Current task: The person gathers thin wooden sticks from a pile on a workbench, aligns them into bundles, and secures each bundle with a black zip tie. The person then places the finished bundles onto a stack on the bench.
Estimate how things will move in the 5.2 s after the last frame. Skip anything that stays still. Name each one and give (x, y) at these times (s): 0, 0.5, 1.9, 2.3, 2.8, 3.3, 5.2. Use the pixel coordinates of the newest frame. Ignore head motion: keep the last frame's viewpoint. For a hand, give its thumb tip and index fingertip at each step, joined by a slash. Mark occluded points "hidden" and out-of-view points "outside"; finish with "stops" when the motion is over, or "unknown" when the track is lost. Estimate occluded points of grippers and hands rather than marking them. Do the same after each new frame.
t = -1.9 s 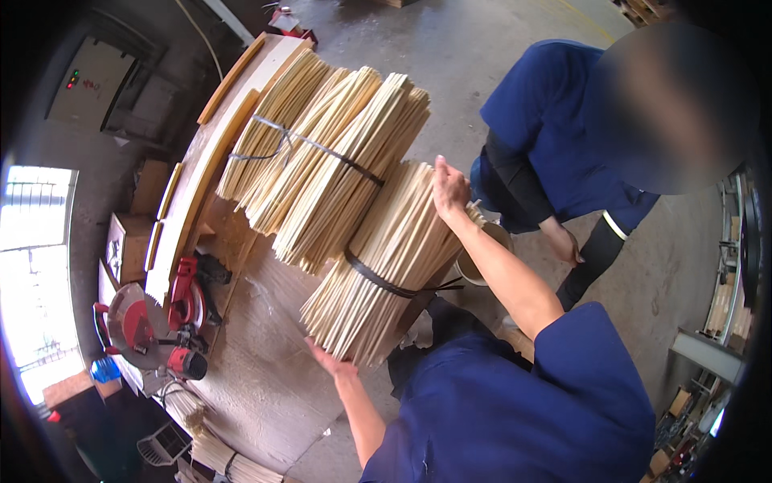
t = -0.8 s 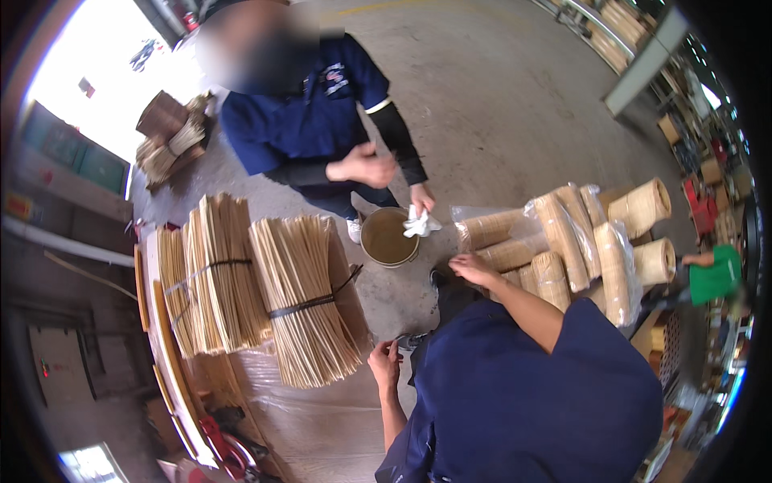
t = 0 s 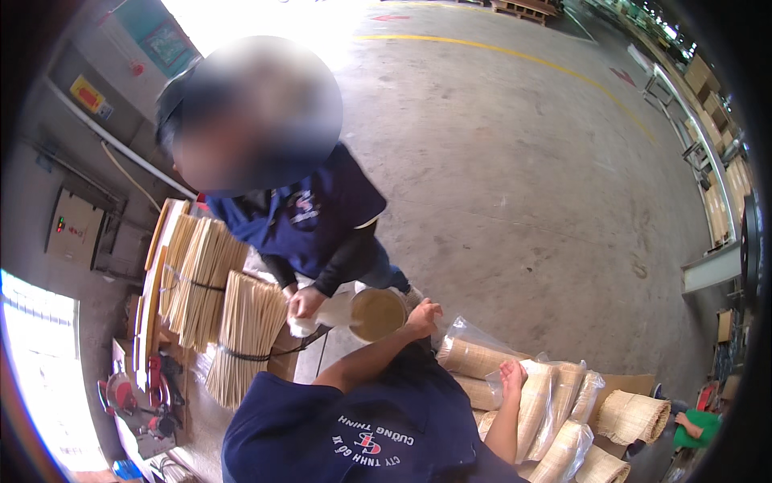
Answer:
left hand: (441, 321)/(450, 311) (435, 210)/(438, 207) (210, 234)/(213, 256) (215, 246)/(214, 272) (271, 233)/(271, 253) (261, 256)/(270, 265) (120, 292)/(119, 295)
right hand: (513, 356)/(512, 357) (491, 303)/(488, 307) (275, 142)/(278, 144) (199, 181)/(202, 183) (194, 240)/(183, 250) (194, 232)/(191, 242) (125, 284)/(122, 298)

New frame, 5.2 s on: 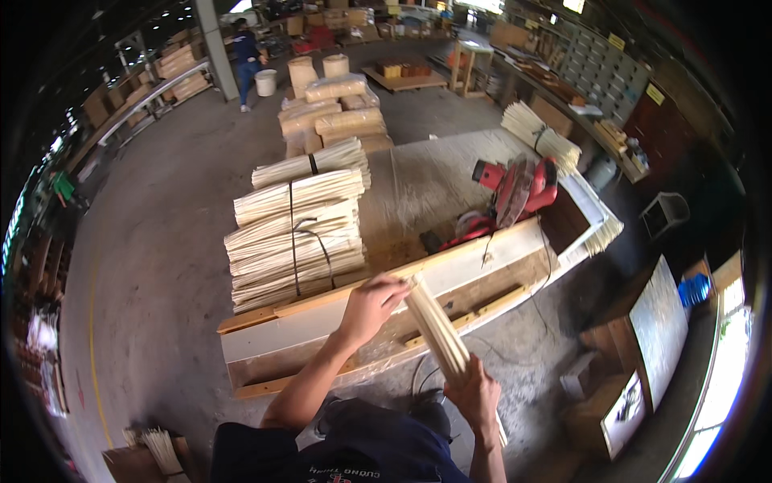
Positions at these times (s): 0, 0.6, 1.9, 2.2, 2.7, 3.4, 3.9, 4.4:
loose handful of thin wooden sticks: (451, 353) (426, 336) hidden hidden (431, 305) (386, 322) (390, 315) (379, 303)
left hand: (400, 293)/(404, 282) (341, 317)/(332, 318) (291, 310)/(286, 314) (290, 309)/(287, 315) (279, 327)/(279, 336) (261, 256)/(251, 254) (368, 199)/(368, 195) (423, 245)/(419, 240)
right hand: (439, 387)/(460, 358) (428, 349)/(423, 322) (408, 333)/(398, 279) (413, 343)/(399, 288) (415, 351)/(400, 300) (406, 329)/(406, 296) (404, 323)/(403, 289) (376, 307)/(372, 276)

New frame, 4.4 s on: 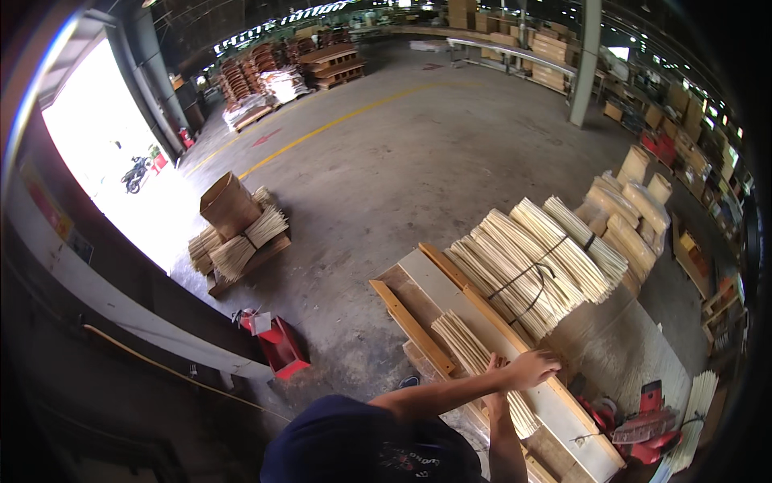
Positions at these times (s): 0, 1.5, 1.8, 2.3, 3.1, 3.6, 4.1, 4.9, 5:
loose handful of thin wooden sticks: (482, 368) (552, 399) (544, 402) (537, 397) (530, 402) (519, 390) (421, 340) (435, 352) (435, 352)
left hand: (556, 371)/(557, 365) (474, 430)/(480, 427) (470, 425)/(485, 422) (459, 419)/(470, 415) (455, 429)/(461, 424) (403, 332)/(404, 329) (363, 277)/(362, 279) (462, 357)/(458, 354) (496, 368)/(494, 366)
right hand: (477, 367)/(502, 350) (573, 391)/(559, 382) (566, 387)/(552, 381) (563, 380)/(552, 373) (560, 382)/(550, 377) (548, 368)/(547, 370) (408, 340)/(418, 311) outside outside

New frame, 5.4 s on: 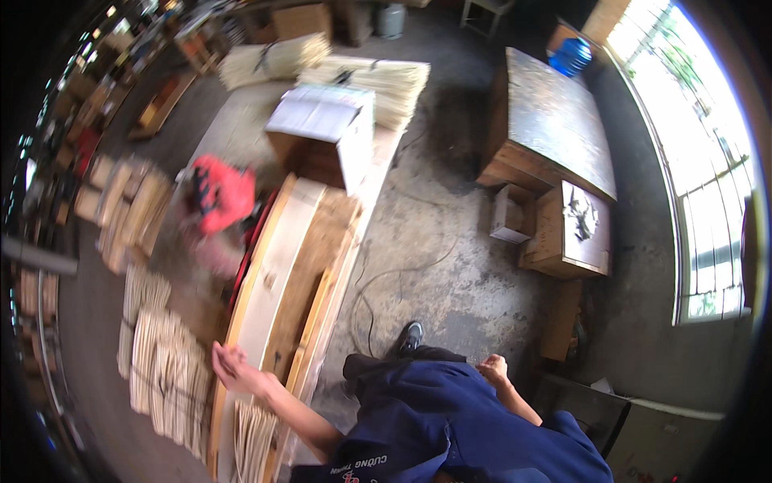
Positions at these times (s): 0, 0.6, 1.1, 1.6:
left hand: (218, 346)/(212, 339) (382, 102)/(380, 101) (422, 23)/(423, 25) (434, 11)/(433, 15)
right hand: (475, 360)/(481, 363) (494, 185)/(496, 190) (502, 164)/(502, 174) (514, 41)/(514, 44)

